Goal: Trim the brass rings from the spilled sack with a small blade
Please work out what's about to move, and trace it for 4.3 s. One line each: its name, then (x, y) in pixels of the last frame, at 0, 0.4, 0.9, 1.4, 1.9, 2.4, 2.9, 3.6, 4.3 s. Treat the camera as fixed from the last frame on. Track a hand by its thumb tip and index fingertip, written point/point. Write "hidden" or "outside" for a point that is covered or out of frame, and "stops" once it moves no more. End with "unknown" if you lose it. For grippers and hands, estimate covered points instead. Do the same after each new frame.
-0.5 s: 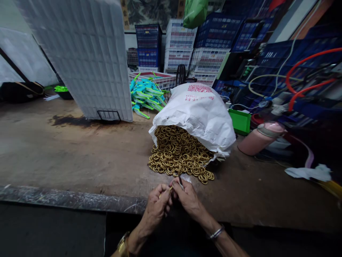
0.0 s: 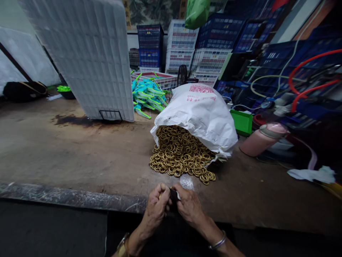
small blade with white-wrapped handle: (176, 195) (177, 195) (182, 185) (180, 190) (182, 184) (182, 183) (175, 195) (173, 194) (189, 185)
small handful of brass rings: (162, 195) (169, 191) (165, 200) (170, 192) (171, 194) (172, 194) (160, 194) (158, 196) (168, 213)
left hand: (170, 188)/(168, 196) (171, 192)/(169, 201) (166, 184)/(168, 193) (169, 187)/(168, 192) (171, 189)/(170, 194) (170, 188)/(169, 196) (168, 188)/(166, 194) (167, 188)/(165, 196) (171, 208)/(166, 217)
right hand: (181, 201)/(171, 195) (181, 199)/(173, 194) (171, 185)/(171, 196) (172, 185)/(173, 191) (171, 184)/(174, 192) (172, 183)/(173, 190) (179, 201)/(169, 194) (183, 202)/(172, 194) (191, 186)/(186, 182)

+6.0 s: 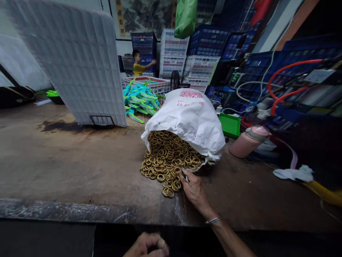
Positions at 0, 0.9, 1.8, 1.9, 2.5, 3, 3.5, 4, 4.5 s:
small blade with white-wrapped handle: (185, 176) (179, 194) (177, 206) (174, 210) (193, 189) (195, 180) (181, 199) (181, 194) (177, 203)
bunch of brass rings: hidden (167, 202) (166, 202) (165, 203) (169, 209) (165, 220) hidden hidden hidden
left hand: (167, 246)/(168, 255) (163, 206)/(171, 202) (165, 202)/(165, 212) (165, 202)/(165, 213) (170, 208)/(173, 218) (168, 201)/(168, 211) (173, 195)/(172, 200) (171, 197)/(171, 206) (170, 197)/(168, 205)
right hand: (180, 174)/(177, 174) (169, 197)/(170, 203) (171, 204)/(169, 209) (173, 210)/(168, 210) (193, 191)/(188, 185) (197, 182)/(196, 181) (179, 200)/(175, 198) (171, 192)/(174, 202) (177, 205)/(171, 204)

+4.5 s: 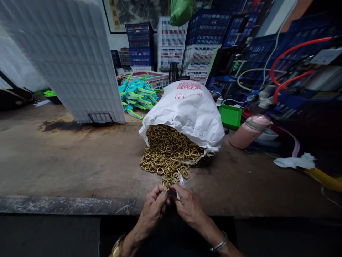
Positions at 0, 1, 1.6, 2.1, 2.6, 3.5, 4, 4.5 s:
small blade with white-wrapped handle: (176, 195) (175, 197) (178, 178) (182, 183) (177, 186) (171, 197) (181, 183) (189, 172)
brass ring: (168, 190) (169, 195) (160, 197) hidden hidden hidden hidden hidden
brass ring: hidden hidden hidden hidden (166, 187) (163, 192) (167, 196) (163, 198)
left hand: (168, 189)/(167, 197) (169, 199)/(169, 209) (159, 190)/(163, 192) (166, 190)/(167, 186) (168, 190)/(169, 195) (165, 189)/(165, 200) (165, 194)/(168, 200) (165, 192)/(168, 194)
right hand: (176, 196)/(170, 195) (179, 200)/(171, 196) (177, 178)/(178, 175) (175, 182)/(177, 184) (168, 185)/(170, 192) (174, 199)/(168, 198) (187, 187)/(181, 181) (190, 174)/(187, 173)

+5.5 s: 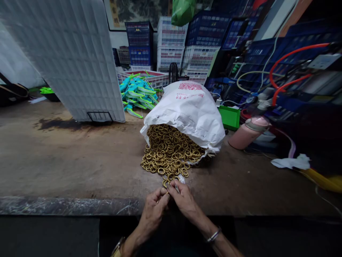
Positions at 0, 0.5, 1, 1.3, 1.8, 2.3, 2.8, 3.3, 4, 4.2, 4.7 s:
small blade with white-wrapped handle: (177, 188) (174, 195) (174, 197) (183, 182) (178, 178) (181, 180) (180, 183) (179, 182) (173, 195) (173, 195) (187, 178)
brass ring: hidden hidden hidden hidden hidden (171, 189) (167, 187) (168, 190) (166, 190) (166, 190) (163, 192)
left hand: (169, 193)/(169, 203) (166, 189)/(166, 199) (166, 193)/(165, 206) (162, 193)/(166, 205) (158, 189)/(160, 195) (170, 195)/(174, 193) (168, 188)/(166, 196) (169, 193)/(168, 197) (167, 190)/(165, 195) (168, 189)/(165, 196) (162, 191)/(165, 199)
right hand: (168, 186)/(170, 193) (174, 196)/(169, 197) (179, 203)/(169, 197) (186, 187)/(180, 181) (180, 180)/(178, 177) (172, 185)/(171, 187) (168, 185)/(169, 190) (168, 183)/(173, 191) (178, 200)/(168, 194) (178, 199)/(168, 194) (185, 179)/(182, 179)

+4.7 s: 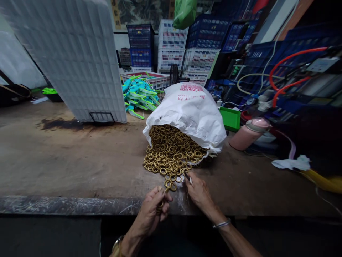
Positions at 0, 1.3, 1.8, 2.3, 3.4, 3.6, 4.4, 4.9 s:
small blade with white-wrapped handle: (189, 178) (186, 177) (181, 182) (182, 181) (186, 180) (181, 180) (185, 179) (180, 185)
bunch of brass rings: (160, 205) hidden hidden hidden (158, 204) (157, 205) (160, 196) (159, 196)
brass ring: hidden (174, 185) (170, 184) (171, 186) (164, 194) (162, 192) hidden hidden
left hand: (165, 190)/(168, 199) (175, 191)/(177, 184) (173, 187)/(171, 192) (172, 188)/(170, 195) (163, 188)/(166, 193) (161, 189)/(165, 187) (170, 191)/(171, 185) (172, 189)/(172, 193)
right hand: (187, 179)/(185, 179) (176, 180)/(176, 181) (170, 182)/(173, 189) (172, 181)/(174, 190) (184, 181)/(182, 180) (181, 181)/(180, 180) (175, 185)/(175, 183) (171, 184)/(173, 189)

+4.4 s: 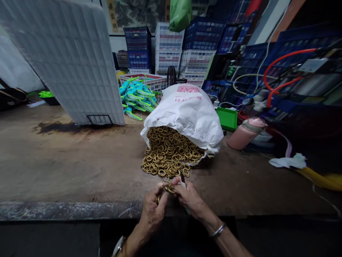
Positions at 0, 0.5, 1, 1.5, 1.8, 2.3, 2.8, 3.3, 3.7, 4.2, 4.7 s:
small blade with white-wrapped handle: (183, 181) (178, 186) (180, 188) (173, 193) (174, 187) (173, 189) (181, 179) (179, 185) (176, 186) (178, 185) (172, 196)
bunch of brass rings: (159, 198) (157, 198) (155, 198) (155, 198) (152, 204) (144, 202) (154, 203) (157, 202) (156, 201) (154, 200) (152, 200)
brass ring: (170, 188) (167, 188) (169, 188) (166, 189) (166, 193) (149, 190) hidden hidden hidden hidden hidden
brass ring: hidden hidden hidden hidden hidden hidden (172, 186) (167, 195) (166, 192) stops
left hand: (169, 193)/(169, 187) (170, 191)/(170, 195) (166, 189)/(166, 196) (167, 189)/(165, 196) (165, 197)/(163, 205) (147, 184)/(150, 187) (158, 188)/(158, 191) (166, 197)/(171, 193) (168, 195)/(172, 200) (167, 193)/(164, 200) (165, 191)/(162, 199)
right hand: (174, 187)/(173, 185) (169, 185)/(171, 191) (173, 185)/(172, 192) (178, 200)/(169, 193) (182, 193)/(174, 189) (171, 190)/(171, 186) (170, 184)/(172, 182) (168, 189)/(169, 188) (166, 187)/(170, 194) (167, 185)/(169, 192) (174, 201)/(166, 198)

